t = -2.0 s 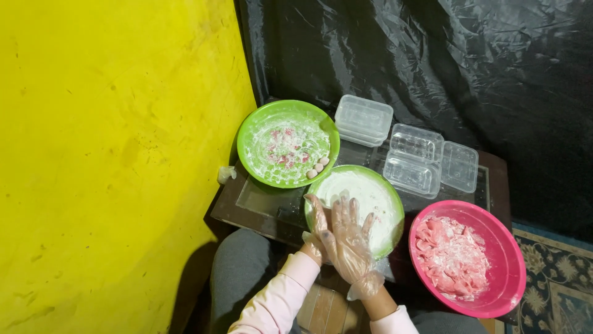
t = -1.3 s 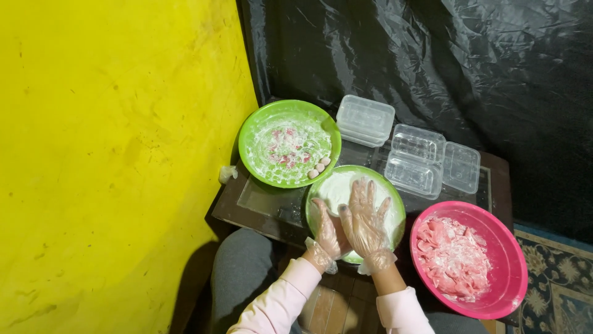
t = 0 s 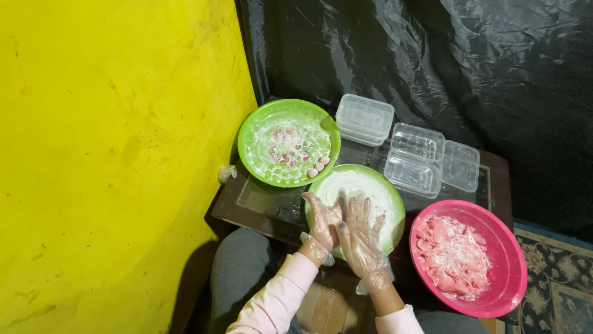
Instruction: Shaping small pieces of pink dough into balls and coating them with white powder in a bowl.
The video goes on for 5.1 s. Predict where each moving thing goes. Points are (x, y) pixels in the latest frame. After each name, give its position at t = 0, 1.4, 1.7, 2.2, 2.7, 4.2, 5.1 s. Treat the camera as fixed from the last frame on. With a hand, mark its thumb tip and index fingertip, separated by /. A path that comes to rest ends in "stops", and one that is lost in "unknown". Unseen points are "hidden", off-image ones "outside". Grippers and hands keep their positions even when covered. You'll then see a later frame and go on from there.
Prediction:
small pink dough ball: hidden hidden hidden (329, 225) (323, 203) hidden (342, 216)
left hand: (300, 193)/(344, 191) (311, 226)/(323, 196) (329, 202)/(354, 193) (322, 205)/(336, 215) (333, 205)/(325, 198) (333, 218)/(334, 211) (342, 210)/(338, 217)
right hand: (336, 221)/(348, 197) (319, 223)/(334, 194) (335, 208)/(353, 184) (360, 207)/(364, 198) (327, 238)/(325, 215) (339, 224)/(340, 218) (338, 217)/(341, 208)

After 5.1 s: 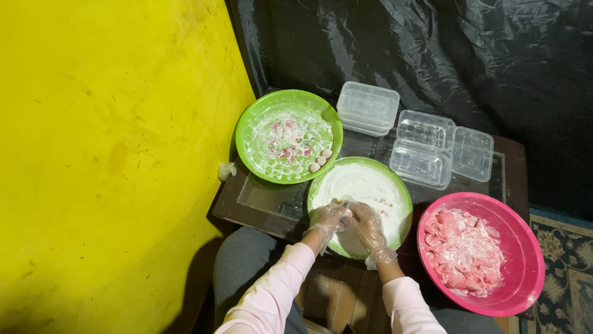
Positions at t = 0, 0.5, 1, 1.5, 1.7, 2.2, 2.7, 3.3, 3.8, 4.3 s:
small pink dough ball: (348, 212) (346, 213) (345, 214) (343, 214) (341, 211) hidden hidden hidden (307, 171) (307, 171)
left hand: (347, 207)/(344, 214) (346, 204)/(343, 214) (345, 208)/(344, 212) (344, 199)/(346, 205) (342, 196)/(343, 203) (340, 195)/(341, 203) (343, 201)/(348, 208) (341, 203)/(342, 210) (343, 220)/(340, 218) (364, 227)/(369, 221)
right hand: (343, 216)/(346, 205) (345, 213)/(343, 208) (348, 210)/(345, 201) (340, 209)/(340, 193) (339, 206)/(337, 192) (334, 211)/(336, 190) (319, 174)/(317, 169) (295, 174)/(295, 178) (350, 200)/(349, 201) (447, 222)/(446, 213)

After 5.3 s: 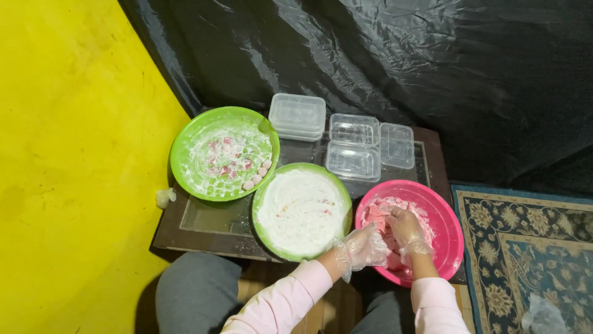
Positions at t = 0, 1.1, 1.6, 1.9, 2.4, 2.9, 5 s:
stretchy piece of pink dough: hidden hidden hidden (384, 223) hidden hidden (322, 232)
left hand: (383, 217)/(388, 235) (367, 209)/(387, 217) (371, 208)/(389, 218) (376, 209)/(390, 221) (387, 218)/(391, 224) (392, 226)/(395, 228) (319, 247)/(324, 239)
right hand: (383, 221)/(382, 219) (370, 223)/(376, 220) (376, 226)/(374, 222) (381, 227)/(381, 221) (379, 230)/(382, 227) (390, 235)/(388, 226) (328, 211)/(322, 212)

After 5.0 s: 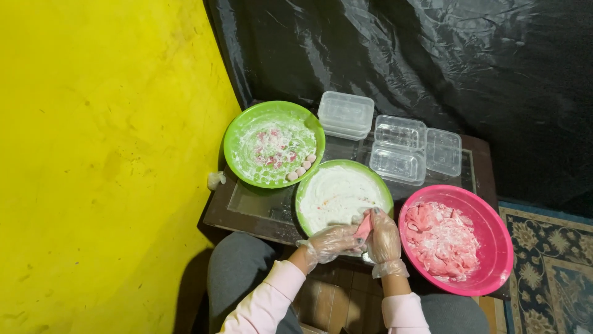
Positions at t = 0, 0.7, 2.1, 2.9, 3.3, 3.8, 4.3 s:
stretchy piece of pink dough: (364, 227) (350, 224) hidden (349, 224) (352, 226) (354, 224) (342, 218)
left hand: (361, 240)/(366, 234) (340, 233)/(348, 216) (345, 219)/(350, 218) (350, 228)/(350, 227) (349, 233)/(352, 227) (346, 236)/(353, 227) (341, 215)/(347, 206)
right hand: (372, 208)/(365, 208) (351, 230)/(354, 208) (352, 228)/(347, 210) (353, 217)/(350, 214) (359, 205)/(352, 211) (361, 210)/(355, 211) (356, 234)/(347, 203)

